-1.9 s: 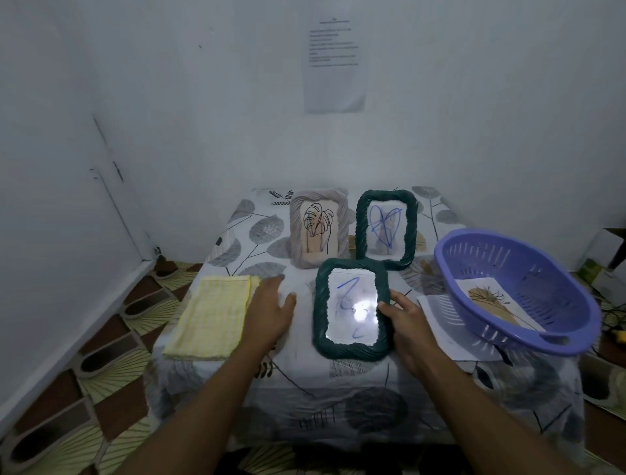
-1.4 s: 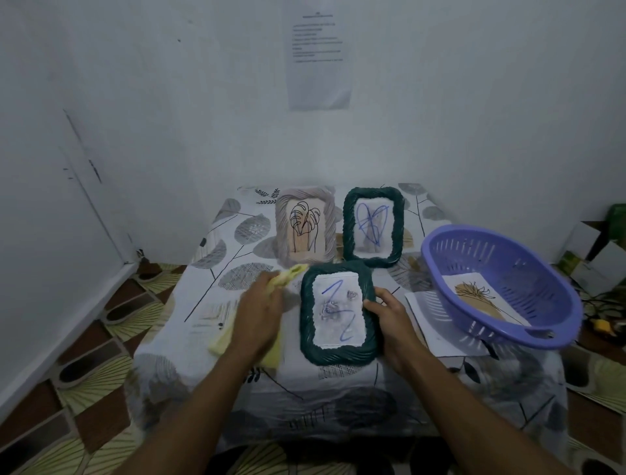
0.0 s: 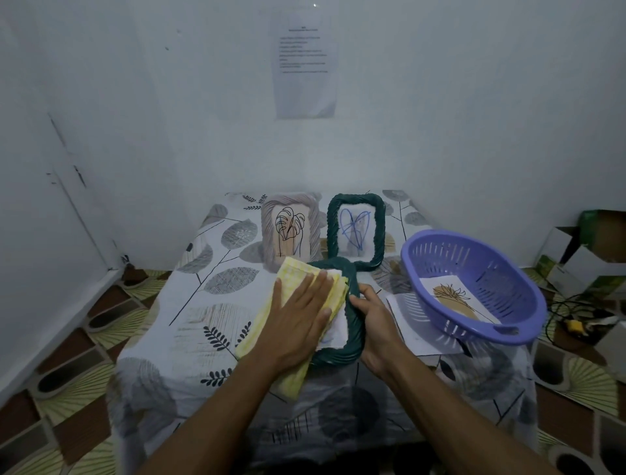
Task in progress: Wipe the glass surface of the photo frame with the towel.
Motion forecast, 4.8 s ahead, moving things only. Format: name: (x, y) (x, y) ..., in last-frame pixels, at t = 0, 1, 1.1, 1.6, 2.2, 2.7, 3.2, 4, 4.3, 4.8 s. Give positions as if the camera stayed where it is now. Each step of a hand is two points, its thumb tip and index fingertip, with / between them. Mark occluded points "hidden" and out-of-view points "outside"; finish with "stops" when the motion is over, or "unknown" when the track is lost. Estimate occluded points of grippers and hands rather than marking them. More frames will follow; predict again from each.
green braided photo frame: (333, 313) (331, 302) (333, 300) (331, 311) (324, 314) (310, 313) (303, 307) (223, 240) (226, 243) (220, 239)
yellow checked towel: (293, 321) (301, 332) (297, 325) (298, 316) (281, 330) (198, 331) (189, 331) stops
left hand: (327, 308)/(331, 276) (339, 327)/(353, 309) (329, 308)/(337, 286) (319, 295)/(328, 273) (301, 296)/(302, 280) (221, 307)/(215, 285) (255, 293)/(256, 303) (185, 223)/(205, 225) (190, 227)/(210, 231) (221, 246)/(215, 246)
right hand: (349, 297)/(340, 287) (360, 287)/(350, 277) (358, 289)/(348, 281) (351, 296)/(340, 288) (343, 298)/(334, 290) (333, 298)/(324, 290) (323, 291)/(315, 279) (246, 234)/(236, 226) (245, 239)/(237, 229) (278, 262)/(270, 260)

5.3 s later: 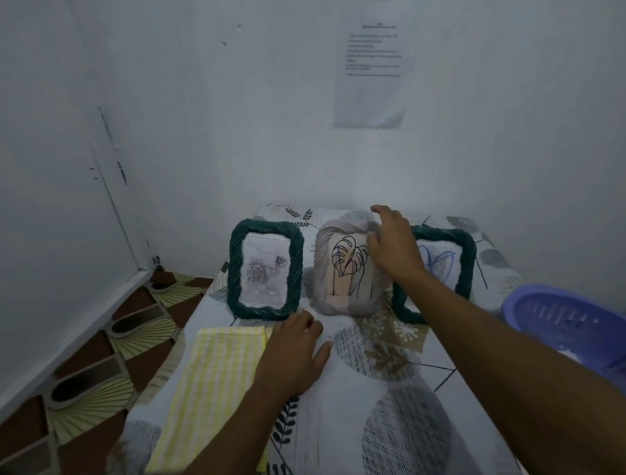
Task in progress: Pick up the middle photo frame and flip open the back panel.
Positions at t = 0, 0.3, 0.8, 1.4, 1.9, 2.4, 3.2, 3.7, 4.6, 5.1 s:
grey braided photo frame: (349, 267) (351, 268) (404, 339) (389, 355) (393, 351) (390, 400) (390, 403) (386, 389) (389, 347) (385, 347)
brown cardboard back panel: hidden hidden hidden hidden (395, 356) (395, 404) (394, 406) (388, 393) (393, 351) (391, 350)
paper with monstera leaf drawing: (349, 266) (352, 268) (404, 337) hidden hidden hidden hidden hidden hidden hidden
left hand: (328, 340)/(317, 339) (329, 334)/(321, 328) (360, 305)/(372, 321) (371, 319)/(395, 336) (371, 337)/(346, 311) (363, 340)/(361, 325) (361, 327)/(369, 327) (345, 348)/(352, 329) (362, 396)/(367, 350) (351, 386)/(361, 346)
right hand: (372, 234)/(372, 210) (380, 233)/(370, 220) (443, 279)/(435, 262) (397, 344)/(388, 333) (439, 335)/(429, 321) (430, 351)/(422, 343) (428, 339)/(436, 364) (423, 334)/(416, 350) (426, 408)/(435, 332) (433, 397)/(441, 333)

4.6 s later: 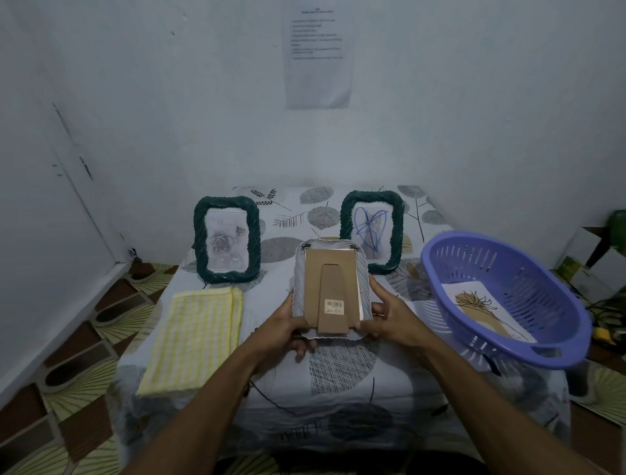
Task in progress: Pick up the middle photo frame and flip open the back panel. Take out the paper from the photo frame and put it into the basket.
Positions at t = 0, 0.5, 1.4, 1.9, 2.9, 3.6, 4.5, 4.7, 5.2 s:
grey braided photo frame: (332, 289) (329, 290) (339, 327) stops
brown cardboard back panel: (332, 289) (330, 289) (337, 325) (336, 321) (273, 312) (264, 318) stops
paper with monstera leaf drawing: hidden hidden hidden hidden (338, 322) (339, 322) (331, 310) (342, 293) (399, 307)
left hand: (309, 326)/(313, 292) (300, 320)/(309, 290) (314, 306)/(300, 319) (352, 321)/(319, 312) (288, 308)/(253, 298) (333, 313)/(307, 312) (314, 296)/(317, 307) (323, 284)/(323, 284) (376, 299)/(375, 297)
right hand: (357, 328)/(366, 273) (364, 320)/(368, 271) (379, 315)/(379, 327) (375, 318)/(374, 309) (369, 315)/(365, 306) (377, 316)/(369, 305) (379, 315)/(367, 304) (385, 294)/(375, 285) (427, 295)/(420, 281)

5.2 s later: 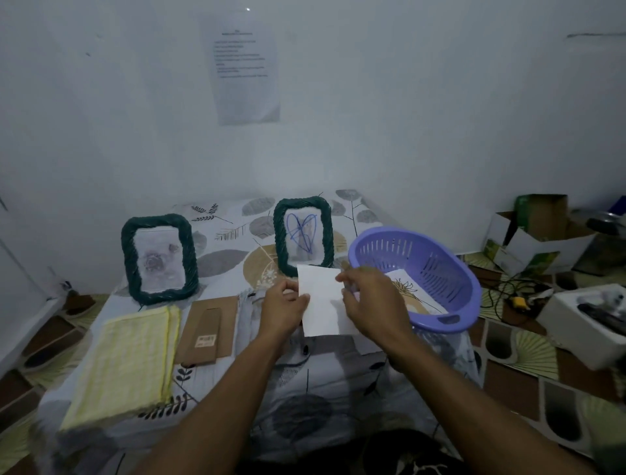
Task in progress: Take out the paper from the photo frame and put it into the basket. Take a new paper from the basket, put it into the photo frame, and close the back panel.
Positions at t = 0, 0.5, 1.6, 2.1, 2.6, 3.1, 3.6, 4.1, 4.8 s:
paper with monstera leaf drawing: (328, 301) (369, 317) (375, 326) stops
paper with brown plant drawing: (413, 296) hidden (394, 296) (393, 296) (400, 297) (399, 261) (285, 283) (266, 323) (262, 318)
left hand: (306, 297)/(304, 295) (349, 309)/(347, 309) (360, 275)/(360, 264) (361, 274)/(362, 264) (361, 274)/(362, 265) (342, 258)/(343, 256) (264, 274)/(264, 269) (255, 309)/(251, 297) (257, 312)/(252, 303)
right hand: (344, 286)/(339, 274) (376, 282)/(379, 281) (375, 294)/(397, 290) (372, 291)/(388, 281) (387, 280)/(392, 281) (391, 227)/(392, 234) (300, 256)/(305, 258) (286, 305)/(293, 288) (291, 306)/(295, 296)

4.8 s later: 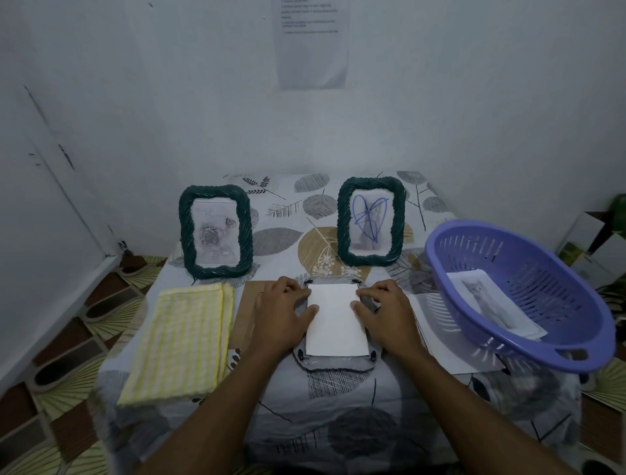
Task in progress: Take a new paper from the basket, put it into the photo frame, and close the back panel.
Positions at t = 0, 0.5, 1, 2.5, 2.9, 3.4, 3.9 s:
brown cardboard back panel: (252, 314) (252, 314) (252, 314) (294, 287) (336, 300) (337, 326) (333, 310)
paper with brown plant drawing: (335, 319) (335, 322) (337, 323) (352, 363) stops
left hand: (317, 304)/(310, 291) (316, 304)/(310, 291) (316, 304)/(309, 291) (309, 270)/(290, 265) (313, 276)/(311, 268) (317, 298)/(315, 280) (306, 295)/(305, 286)
right hand: (354, 301)/(358, 290) (354, 302)/(358, 289) (354, 302)/(358, 288) (365, 285)/(362, 279) (364, 291)/(363, 285) (356, 298)/(352, 289) (365, 294)/(364, 292)

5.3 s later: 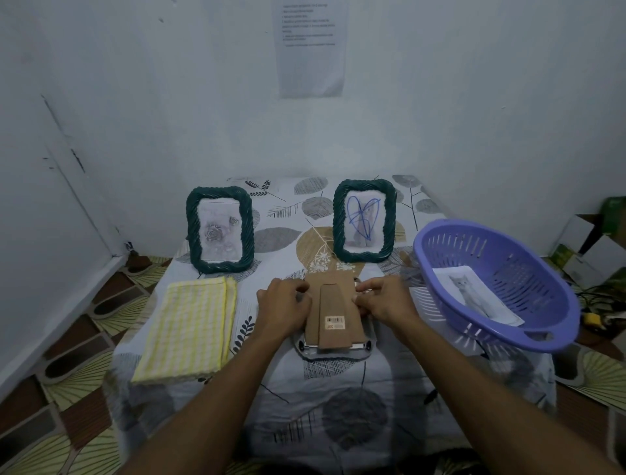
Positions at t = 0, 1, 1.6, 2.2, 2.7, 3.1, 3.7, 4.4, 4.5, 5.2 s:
brown cardboard back panel: (333, 309) (355, 289) (346, 293) (334, 309) (332, 311) (333, 316) stops
left hand: (307, 291)/(308, 283) (330, 319)/(321, 297) (308, 283)/(317, 279) (310, 303)/(306, 288) (310, 303)/(306, 289) (310, 303)/(311, 293) (313, 300)/(310, 300) (317, 287)/(311, 279) stops
right hand: (356, 298)/(356, 292) (379, 282)/(374, 276) (371, 286)/(366, 280) (355, 297)/(355, 292) (354, 301)/(355, 297) (355, 305)/(353, 299) (354, 301)/(350, 299) (347, 287)/(348, 279) stops

